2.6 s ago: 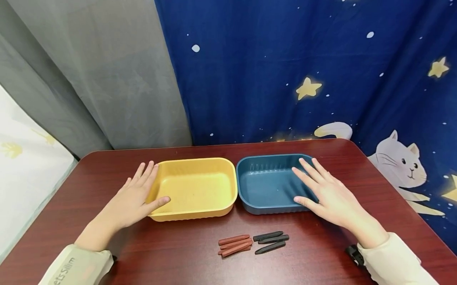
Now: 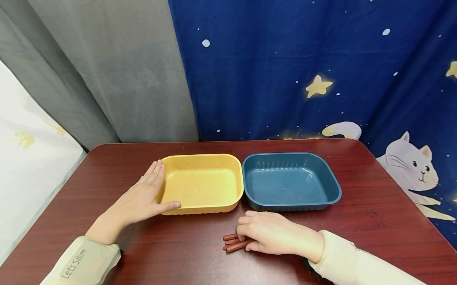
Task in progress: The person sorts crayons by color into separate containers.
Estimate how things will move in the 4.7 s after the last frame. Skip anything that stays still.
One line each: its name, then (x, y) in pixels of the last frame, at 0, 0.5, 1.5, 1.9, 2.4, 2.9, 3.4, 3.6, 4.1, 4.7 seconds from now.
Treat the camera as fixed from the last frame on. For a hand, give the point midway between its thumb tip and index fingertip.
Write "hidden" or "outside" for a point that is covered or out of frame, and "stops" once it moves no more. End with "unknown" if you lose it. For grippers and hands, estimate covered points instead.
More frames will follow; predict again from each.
brown crayon: (239, 246) (238, 245) (220, 222) (213, 207) (205, 194) (198, 196) (203, 199) stops
right hand: (243, 248) (243, 246) (221, 226) (214, 210) (205, 197) (197, 201) (201, 200) (202, 196) (212, 190) (234, 189)

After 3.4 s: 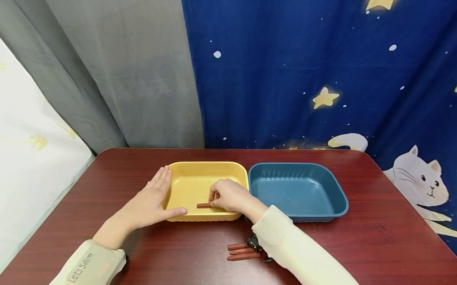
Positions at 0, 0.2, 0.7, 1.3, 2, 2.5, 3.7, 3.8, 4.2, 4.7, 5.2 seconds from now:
brown crayon: (241, 246) (241, 246) (241, 246) (241, 246) (241, 246) (240, 246) (237, 246) (236, 244) (229, 240) (221, 229) (216, 215)
right hand: (207, 206) (207, 202) (218, 196) (240, 196) (239, 228) (236, 248) (233, 247) (230, 247) (225, 243) (217, 230) (211, 218)

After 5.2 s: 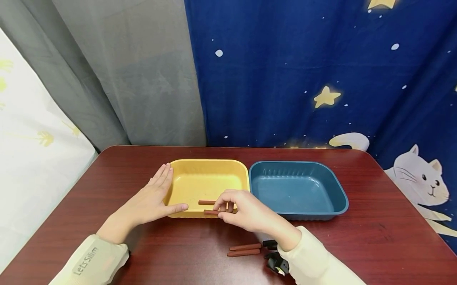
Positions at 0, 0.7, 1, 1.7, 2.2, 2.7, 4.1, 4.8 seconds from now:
brown crayon: (218, 212) (209, 198) (207, 194) (206, 194) (208, 196) (208, 199) stops
right hand: (212, 215) (205, 200) (203, 196) (201, 196) (203, 198) (203, 199) (220, 201) (230, 226)

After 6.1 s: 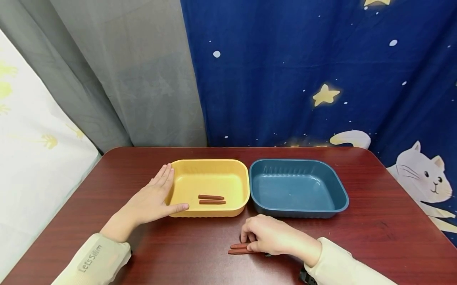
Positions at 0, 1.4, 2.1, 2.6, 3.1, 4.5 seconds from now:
brown crayon: (243, 245) (235, 233) (221, 210) (215, 200) (210, 195) (212, 193)
right hand: (243, 249) (233, 235) (220, 212) (214, 204) (207, 198) (209, 194)

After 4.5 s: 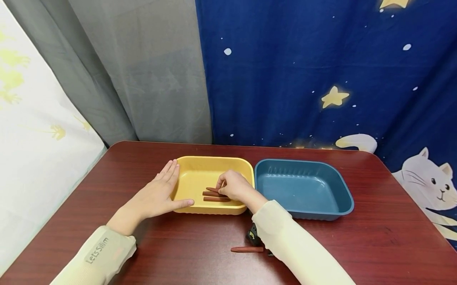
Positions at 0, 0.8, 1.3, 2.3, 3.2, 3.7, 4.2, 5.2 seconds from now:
right hand: (214, 192) (213, 191) (213, 193) (227, 203) (240, 233) (241, 246) (244, 252) (240, 251)

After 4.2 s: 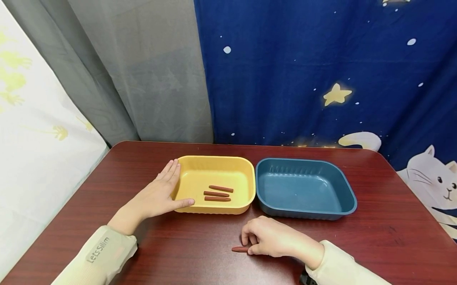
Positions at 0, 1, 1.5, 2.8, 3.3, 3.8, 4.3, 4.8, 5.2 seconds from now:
brown crayon: (246, 249) (243, 248) (237, 243) (222, 213) (218, 200) (215, 189) (214, 188) (216, 189) (219, 189)
right hand: (244, 252) (241, 251) (235, 246) (221, 217) (216, 204) (213, 192) (210, 190) (212, 191) (216, 192)

